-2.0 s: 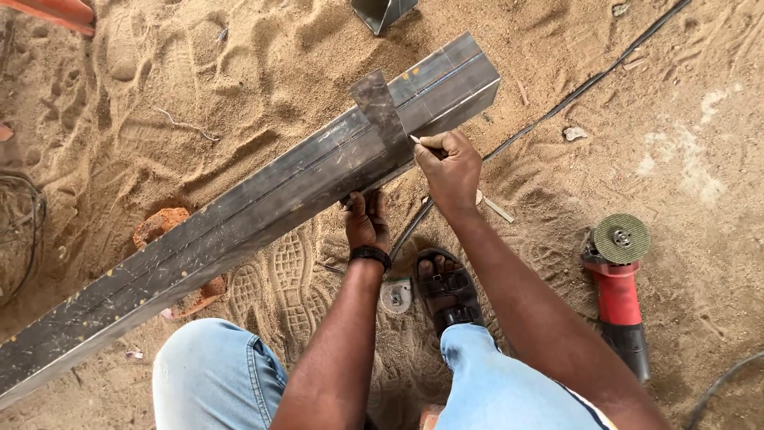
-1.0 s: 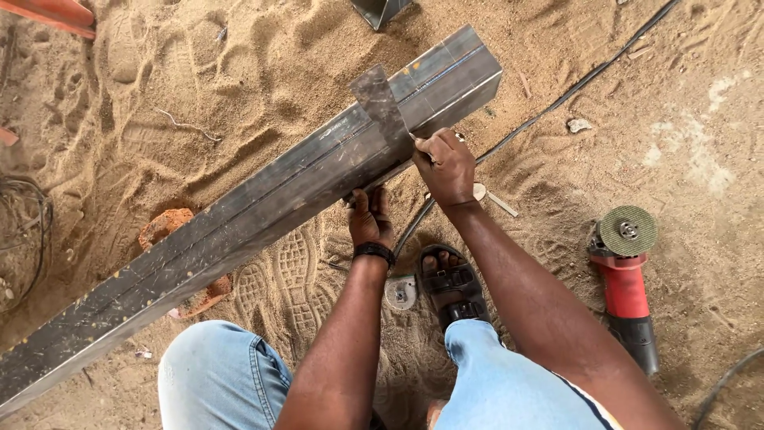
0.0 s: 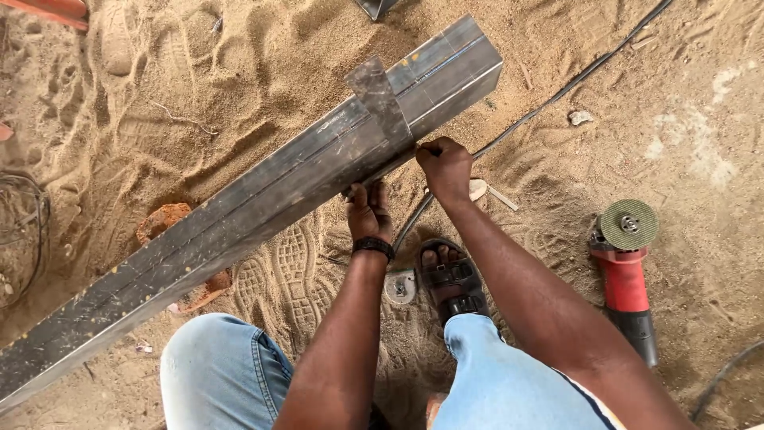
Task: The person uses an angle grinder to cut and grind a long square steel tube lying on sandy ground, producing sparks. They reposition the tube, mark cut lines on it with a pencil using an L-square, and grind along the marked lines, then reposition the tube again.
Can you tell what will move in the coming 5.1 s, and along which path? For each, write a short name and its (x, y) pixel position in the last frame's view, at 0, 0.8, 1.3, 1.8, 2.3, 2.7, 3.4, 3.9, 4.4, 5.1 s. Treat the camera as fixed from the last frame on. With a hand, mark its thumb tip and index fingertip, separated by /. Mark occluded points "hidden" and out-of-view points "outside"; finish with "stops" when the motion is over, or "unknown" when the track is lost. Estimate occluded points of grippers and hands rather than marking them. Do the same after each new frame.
metal L-square: (388, 115) (390, 113) (426, 92) (421, 95) (416, 97) (422, 93) (417, 97) (419, 97) stops
white marking pencil: (419, 146) (478, 159) hidden hidden hidden hidden hidden hidden (447, 134) (447, 134)
left hand: (356, 184)/(362, 183) (357, 183)/(363, 181) (382, 168)/(385, 164) (379, 169)/(383, 163) (379, 170)/(385, 164) (383, 167)/(389, 161) stops
right hand: (424, 150)/(424, 149) (477, 157)/(479, 165) (476, 192)/(479, 187) (472, 202)/(474, 197) (469, 200)/(471, 196) (459, 200)/(461, 198) (462, 199)/(468, 199) (458, 144)/(461, 145) (452, 136)/(455, 135) (451, 140)/(452, 138)

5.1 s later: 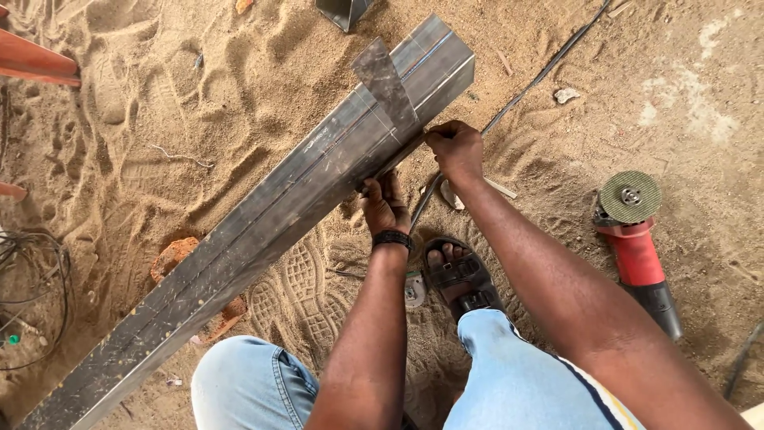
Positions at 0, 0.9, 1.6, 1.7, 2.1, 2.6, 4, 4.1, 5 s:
metal L-square: (395, 100) (394, 100) (393, 99) (393, 101) (389, 99) (389, 98) (426, 70) (427, 69) (433, 70)
white marking pencil: (425, 134) (417, 106) (443, 151) (446, 155) (427, 133) (417, 115) hidden hidden hidden
left hand: (367, 178)/(376, 170) (368, 177)/(374, 169) (366, 177)/(374, 170) (367, 177)/(374, 170) (364, 178)/(372, 174) (365, 177)/(370, 169) (391, 158)/(397, 152) (391, 158)/(396, 153) (395, 159)/(403, 155)
right hand: (430, 139)/(430, 137) (422, 116)/(423, 113) (433, 143)/(434, 146) (443, 155)/(443, 155) (433, 136)/(435, 132) (423, 125)/(422, 123) (479, 170)/(482, 167) (479, 170)/(481, 167) (473, 178)/(476, 176)

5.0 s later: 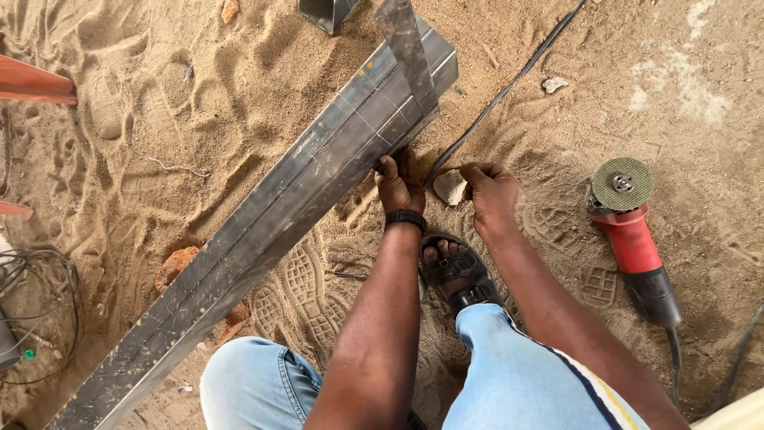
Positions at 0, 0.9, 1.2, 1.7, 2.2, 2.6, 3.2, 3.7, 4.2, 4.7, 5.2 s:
metal L-square: (415, 67) (415, 69) (414, 67) (416, 67) (407, 67) (408, 114) outside outside (727, 72) stops
white marking pencil: hidden (441, 110) (441, 107) hidden hidden hidden hidden hidden (703, 118) stops
red and black angle grinder: (633, 244) (633, 244) (633, 244) (633, 244) (633, 244) (633, 244) (633, 244) (633, 244) (633, 244) (645, 266) (603, 319)
left hand: (383, 157)/(391, 153) (381, 159)/(391, 156) (383, 159)/(391, 155) (384, 158)/(391, 155) (381, 158)/(389, 155) (376, 186)/(385, 174) (559, 185)/(538, 126) (329, 305)/(307, 280) (340, 365)/(317, 323) outside/(311, 377) (474, 325)/(463, 302)
right hand: (461, 172)/(464, 170) (441, 117)/(441, 113) (442, 114)/(440, 109) (441, 107)/(441, 103) (458, 101)/(461, 99) (453, 164)/(458, 147) outside (684, 113)/(700, 104) (684, 238)/(708, 223) (676, 249)/(662, 225) (650, 244)/(653, 206)

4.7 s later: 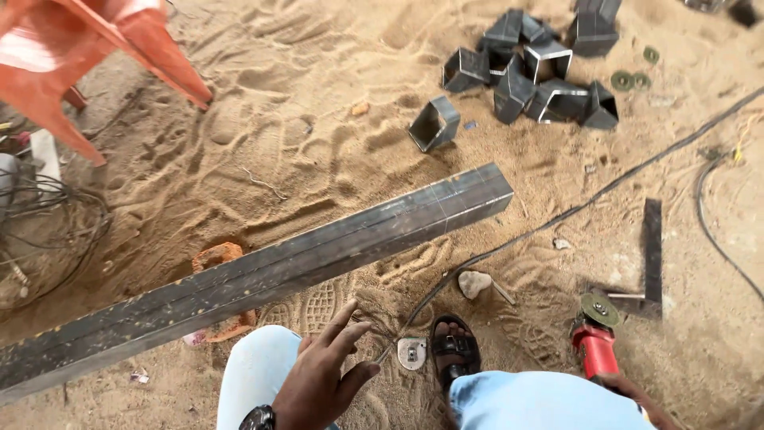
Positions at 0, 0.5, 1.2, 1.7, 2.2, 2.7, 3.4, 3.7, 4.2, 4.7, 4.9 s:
red and black angle grinder: (599, 356) (598, 317) (450, 206) (427, 192) (416, 204) (426, 212) (430, 213) (430, 211) (431, 206) stops
left hand: (376, 371)/(370, 324) (501, 328)/(487, 322) (535, 306)/(526, 256) (547, 316)/(542, 269) (516, 242)/(543, 232) (524, 241)/(544, 235) (527, 238)/(544, 233) (527, 235)/(544, 234) (528, 229)/(545, 229) (523, 221)/(544, 222) (522, 219)/(543, 219)
right hand: (605, 395)/(596, 376) (597, 357)/(601, 332) (533, 200)/(545, 207) (527, 220)/(541, 224) (521, 238)/(563, 218) (530, 238)/(566, 220) (535, 237)/(569, 220) (534, 235)/(569, 217) (534, 228)/(560, 216) stops

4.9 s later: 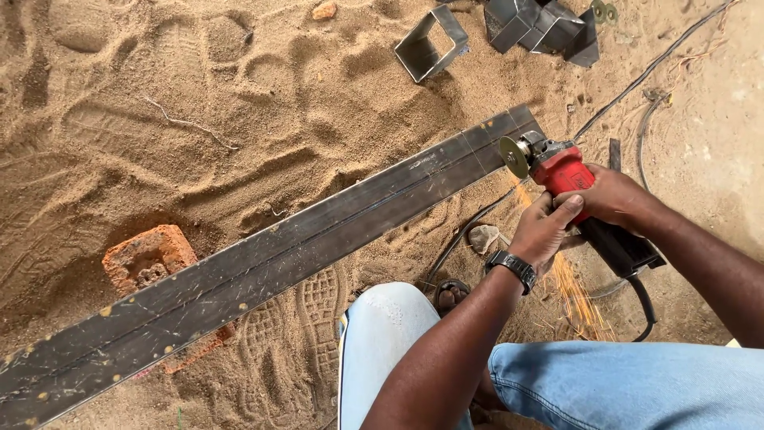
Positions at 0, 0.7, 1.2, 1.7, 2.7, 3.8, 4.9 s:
red and black angle grinder: (577, 192) (573, 185) (570, 183) (569, 179) (568, 169) (564, 160) (557, 156)
left hand: (578, 199)/(577, 197) (571, 191)/(571, 189) (569, 188)/(570, 186) (569, 184)/(569, 187) (566, 177)/(568, 177) (559, 169)/(560, 168) (552, 162)/(556, 160)
right hand: (559, 200)/(569, 186) (556, 192)/(567, 174) (552, 188)/(560, 177) (553, 187)/(564, 175) (550, 179)/(564, 163) (548, 170)/(555, 162) (542, 161)/(550, 156)

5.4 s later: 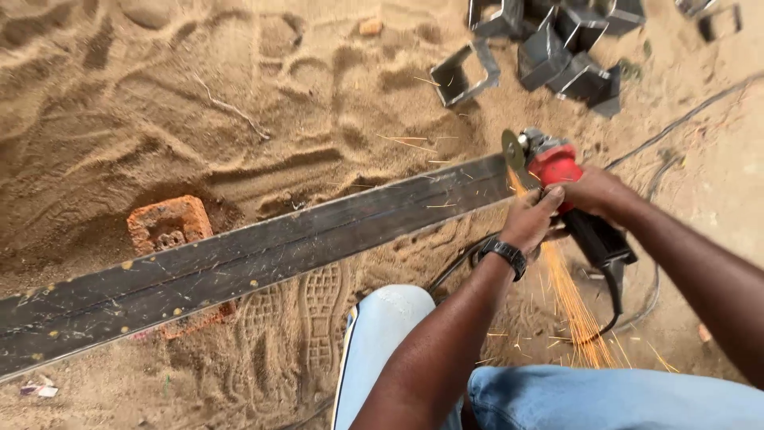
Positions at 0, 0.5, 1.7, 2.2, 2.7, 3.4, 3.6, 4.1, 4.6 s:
red and black angle grinder: (566, 184) (582, 199) (583, 197) (583, 195) (581, 193) (578, 191) (576, 191) (576, 187) (569, 190)
left hand: (558, 190)/(564, 191) (581, 208)/(583, 207) (585, 217)/(585, 207) (584, 214)/(582, 204) (586, 213)/(585, 201) (582, 211)/(580, 202) (580, 211)/(577, 201) (579, 209)/(577, 199) (575, 210)/(568, 198)
right hand: (549, 193)/(552, 190) (565, 208)/(569, 205) (565, 210)/(580, 208) (562, 207)/(576, 203) (561, 208)/(577, 200) (558, 206)/(572, 204) (557, 205)/(575, 204) (555, 201)/(561, 196) (550, 203)/(565, 198)

